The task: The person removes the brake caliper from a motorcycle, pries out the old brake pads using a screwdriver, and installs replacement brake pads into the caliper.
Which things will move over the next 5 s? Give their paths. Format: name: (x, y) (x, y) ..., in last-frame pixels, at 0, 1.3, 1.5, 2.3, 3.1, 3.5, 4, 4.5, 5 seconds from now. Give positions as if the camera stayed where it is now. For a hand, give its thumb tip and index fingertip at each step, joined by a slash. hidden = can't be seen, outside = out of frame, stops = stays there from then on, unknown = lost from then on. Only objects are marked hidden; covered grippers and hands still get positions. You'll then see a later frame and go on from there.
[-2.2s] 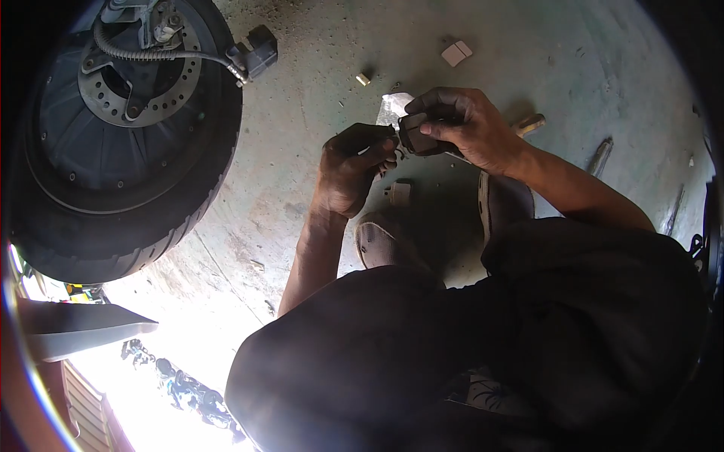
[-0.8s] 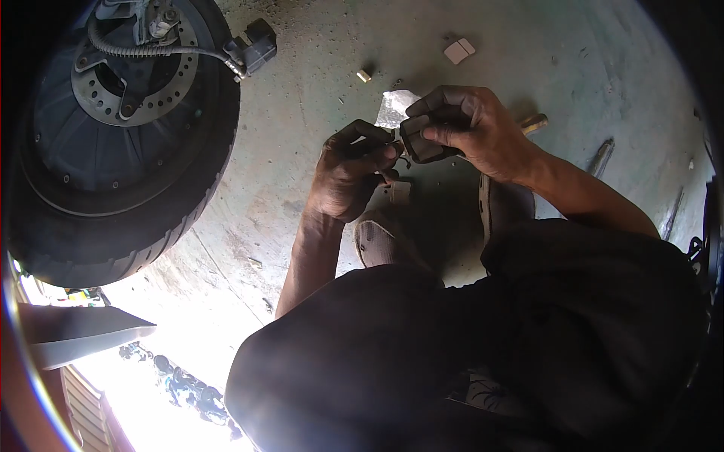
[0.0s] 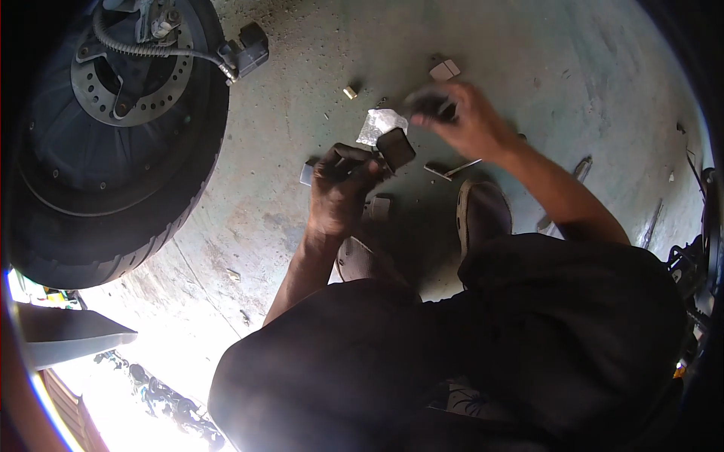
black brake caliper: (247, 51) (247, 51) (247, 51) (247, 51) (247, 51) (247, 51) (247, 51) (224, 58) (239, 100)
dark brake pad: (430, 107) (377, 142) (376, 144) (378, 148) (383, 155) (387, 146) (394, 131) (360, 116) (312, 98)
left hand: (371, 165)/(364, 158) (347, 154)/(348, 149) (345, 153)/(348, 146) (350, 156)/(351, 147) (360, 163)/(356, 158) (369, 160)/(364, 152) (360, 132)/(343, 120) (256, 41)/(210, 59) (244, 87)/(230, 90)
right hand: (420, 119)/(415, 100) (378, 137)/(383, 123) (375, 141)/(384, 129) (375, 149)/(391, 130) (379, 167)/(382, 155) (387, 156)/(380, 148) (397, 136)/(386, 123) (396, 128)/(387, 119) (391, 94)/(383, 79)

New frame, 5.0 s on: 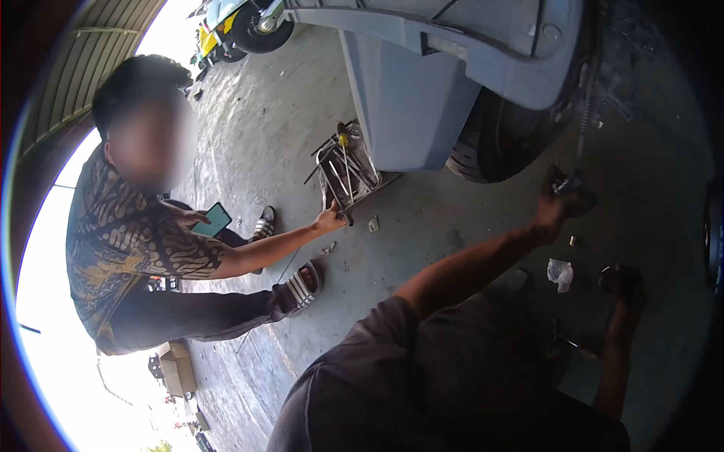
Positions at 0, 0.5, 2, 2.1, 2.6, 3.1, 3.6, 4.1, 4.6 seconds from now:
black brake caliper: (572, 195) (580, 215) (574, 226) (576, 227) (578, 230) (582, 230) (583, 228) (594, 227) (598, 233)
dark brake pad: hidden (616, 215) (594, 226) (596, 229) (593, 231) (581, 239) hidden hidden hidden
dark brake pad: (607, 250) (614, 222) (591, 233) (594, 235) (590, 237) (574, 246) hidden hidden hidden
yellow-handled flat screwdriver: (605, 350) (605, 350) (605, 350) (605, 350) (605, 350) (605, 350) (600, 341) (596, 332) (643, 258)
left hand: (579, 194)/(567, 180) (555, 211)/(586, 200) (554, 216)/(588, 212) (554, 218)/(587, 215) (556, 222)/(584, 212) (553, 227)/(594, 208) (557, 224)/(574, 206) (577, 225)/(593, 206) (577, 227)/(593, 208)
right hand: (616, 280)/(617, 270) (615, 231)/(622, 217) (599, 248)/(604, 223) (601, 251)/(605, 225) (599, 246)/(602, 215) (595, 256)/(601, 215) (579, 330)/(586, 316) (594, 337)/(595, 328) (644, 254)/(639, 252)

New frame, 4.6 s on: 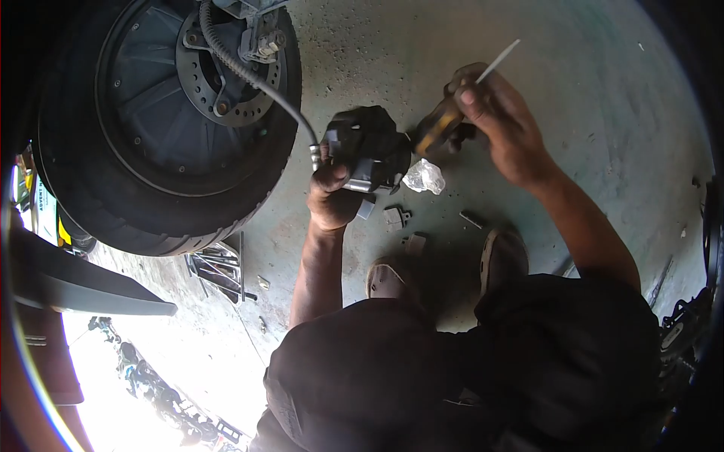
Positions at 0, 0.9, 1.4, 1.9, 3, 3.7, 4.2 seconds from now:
black brake caliper: (365, 149) (354, 151) (352, 163) (342, 166) (334, 168) stops
yellow-handled flat screwdriver: (455, 111) (421, 152) (479, 23) (422, 94) (389, 138) (372, 67) (381, 114)
left hand: (338, 170)/(355, 115) (343, 147)/(351, 125) (317, 184)/(332, 132) (310, 189)/(335, 126) (305, 192)/(318, 126) stops
right hand: (465, 91)/(460, 94) (420, 163)/(417, 141) (498, 37)/(477, 2) (499, 67)/(464, 23) (482, 96)/(460, 40) (436, 100)/(412, 31) (398, 134)/(390, 85)

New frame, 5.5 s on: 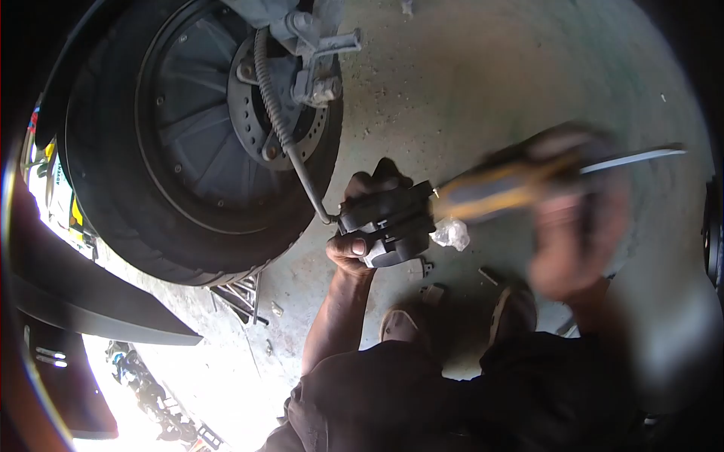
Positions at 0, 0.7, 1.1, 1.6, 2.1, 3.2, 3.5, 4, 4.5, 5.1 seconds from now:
black brake caliper: (386, 223) (380, 229) (365, 258) (372, 238) (371, 230) (362, 211) (377, 225) (406, 221) (418, 246) (419, 244)
yellow-handled flat screwdriver: (537, 181) (493, 226) (487, 213) (518, 183) (557, 132) (531, 198) (474, 227) stops
metal retaining pin: (488, 276) (488, 276) (488, 276) (488, 276) (488, 276) (488, 276) (488, 276) (482, 276) (484, 265) (466, 257)
left hand: (357, 255)/(385, 186) (353, 256)/(389, 183) (343, 271)/(357, 219) (353, 246)/(378, 212) (353, 233)/(383, 205) (382, 238)/(368, 186) (378, 250)/(357, 187) (389, 203)/(393, 189) (382, 213)/(425, 205) (382, 215)/(406, 190)
right hand: (510, 214)/(516, 167) (513, 272)/(512, 188) (502, 241)/(492, 189) (479, 253)/(479, 213) (511, 193)/(525, 141) (528, 222)/(536, 206) (500, 278)/(500, 271) (494, 286)/(496, 278) (518, 275)/(517, 265) (499, 261)/(496, 253)

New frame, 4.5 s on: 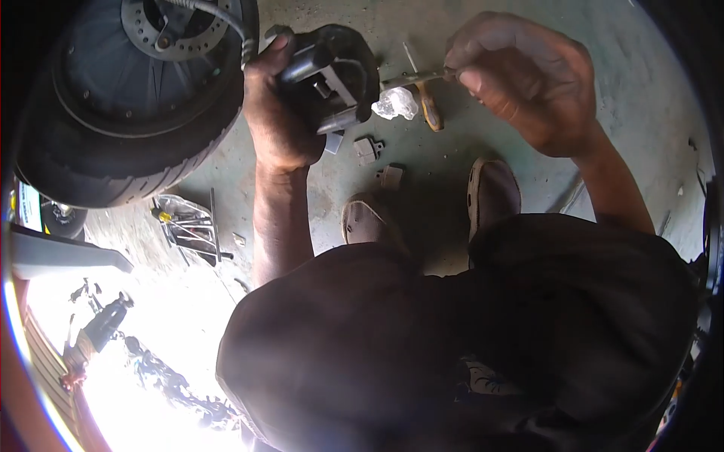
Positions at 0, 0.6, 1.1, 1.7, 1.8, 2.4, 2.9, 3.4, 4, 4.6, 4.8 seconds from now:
black brake caliper: (326, 79) (328, 79) (315, 86) (320, 90) (327, 90) (325, 92) (325, 86) (326, 84) (279, 107) (281, 111) (288, 104)
metal retaining pin: (414, 79) (382, 66) (368, 88) (371, 84) (370, 85) (361, 88) (357, 87) (360, 84) hidden hidden hidden
left hand: (266, 43)/(326, 35) (267, 47)/(304, 29) (258, 53)/(309, 44) (262, 52)/(306, 44) (262, 58)/(307, 45) (262, 59)/(315, 47) (278, 61)/(314, 44) (281, 55)/(314, 47) (229, 108)/(261, 74) (188, 144)/(278, 55) (188, 135)/(282, 52)
right hand: (464, 81)/(457, 65) (426, 57)/(414, 41) (399, 77)/(387, 78) (400, 82)/(392, 77) (401, 80)/(394, 75) (396, 87)/(388, 82) (368, 82)/(371, 79) (364, 82)/(375, 73) (410, 73)/(409, 67) (403, 71)/(402, 66) (411, 70)/(410, 65)

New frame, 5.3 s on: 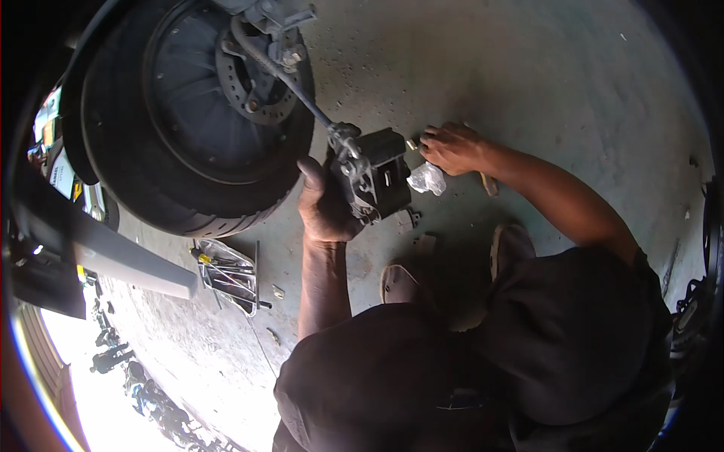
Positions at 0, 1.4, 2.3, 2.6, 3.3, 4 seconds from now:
left hand: (291, 165)/(354, 129) (299, 152)/(366, 119) stops
right hand: (438, 158)/(436, 152) (460, 178)/(454, 170) (444, 161)/(441, 150) (444, 160)/(444, 147) (442, 156)/(445, 147) (446, 155)/(447, 144)

